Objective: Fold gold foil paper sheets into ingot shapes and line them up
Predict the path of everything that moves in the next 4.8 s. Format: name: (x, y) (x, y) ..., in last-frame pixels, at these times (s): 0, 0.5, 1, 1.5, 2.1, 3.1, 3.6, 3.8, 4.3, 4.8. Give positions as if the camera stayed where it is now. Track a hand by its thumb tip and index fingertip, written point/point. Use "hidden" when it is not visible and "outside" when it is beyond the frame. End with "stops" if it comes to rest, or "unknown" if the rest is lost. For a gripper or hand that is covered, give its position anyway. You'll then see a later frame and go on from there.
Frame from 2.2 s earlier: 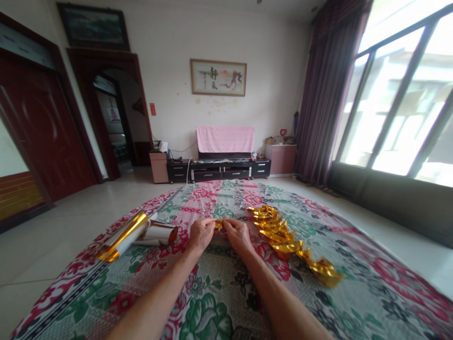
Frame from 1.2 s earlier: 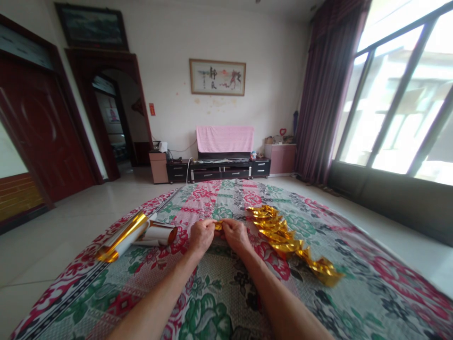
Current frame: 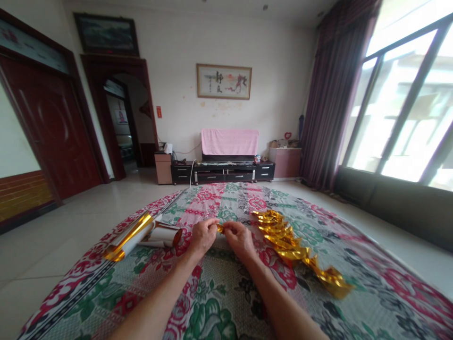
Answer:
folded gold foil ingot: (220, 229) (227, 221) (229, 222) (223, 227) stops
left hand: (214, 225)/(220, 221) (225, 230)/(224, 220) (223, 231)/(227, 222) (216, 228)/(222, 225) stops

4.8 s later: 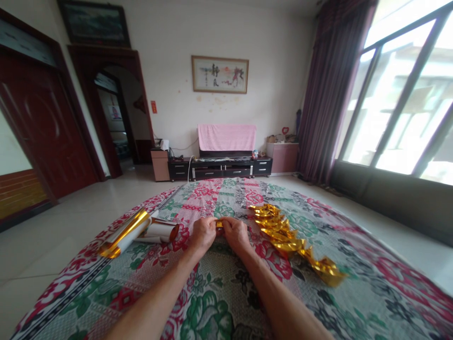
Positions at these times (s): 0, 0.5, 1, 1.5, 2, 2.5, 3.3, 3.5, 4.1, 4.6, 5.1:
right hand: (226, 221)/(219, 219) (226, 221)/(219, 220) (226, 221)/(219, 221) (225, 221)/(219, 220) (227, 222)/(220, 222) (227, 223)/(220, 217) (226, 219)/(222, 220) (226, 219)/(222, 219) (231, 224)/(228, 213) (229, 228)/(222, 221) (246, 237)/(235, 235)

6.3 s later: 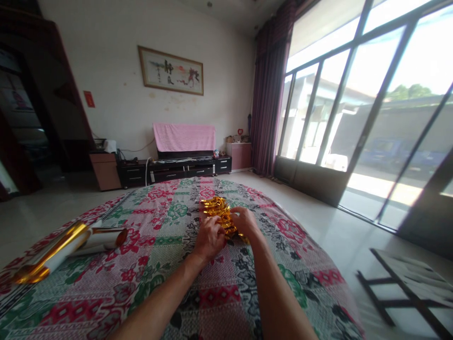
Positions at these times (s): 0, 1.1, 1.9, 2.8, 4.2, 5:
single gold foil sheet: hidden hidden hidden hidden (123, 242) (136, 230)
small curled stack of foil sheets: (101, 242) (101, 242) (101, 242) (107, 237) (113, 234) (105, 237)
left hand: (221, 231)/(225, 233) (222, 232)/(226, 232) (148, 220)/(157, 215) (100, 238)/(102, 230) (106, 237)/(112, 234) (93, 237)/(100, 231)
right hand: (234, 215)/(229, 212) (233, 216)/(229, 213) (184, 224)/(174, 222) (117, 242)/(113, 243) (133, 244)/(127, 242) (148, 232)/(144, 231)

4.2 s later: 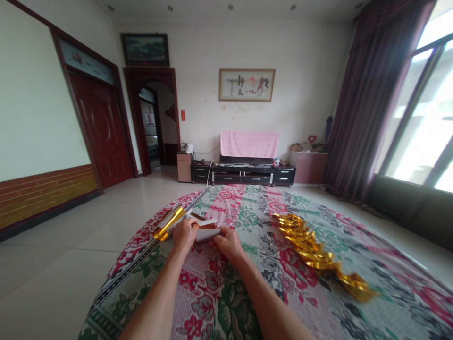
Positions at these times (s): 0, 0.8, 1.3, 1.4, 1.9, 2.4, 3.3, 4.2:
single gold foil sheet: (207, 233) (218, 226) (222, 224) (223, 223) (232, 220) (228, 222) (236, 227) (249, 230)
left hand: (196, 224)/(198, 222) (189, 221)/(191, 217) (187, 222)/(192, 214) (186, 222)/(191, 212) (221, 230)/(229, 217) (226, 224)/(226, 222) (231, 227)/(234, 220) (244, 226)/(247, 219)
right hand: (216, 239)/(211, 234) (227, 232)/(223, 230) (231, 231)/(225, 230) (232, 231)/(225, 230) (242, 227)/(235, 226) (241, 224)/(234, 224) (246, 231)/(240, 224) (257, 231)/(252, 222)

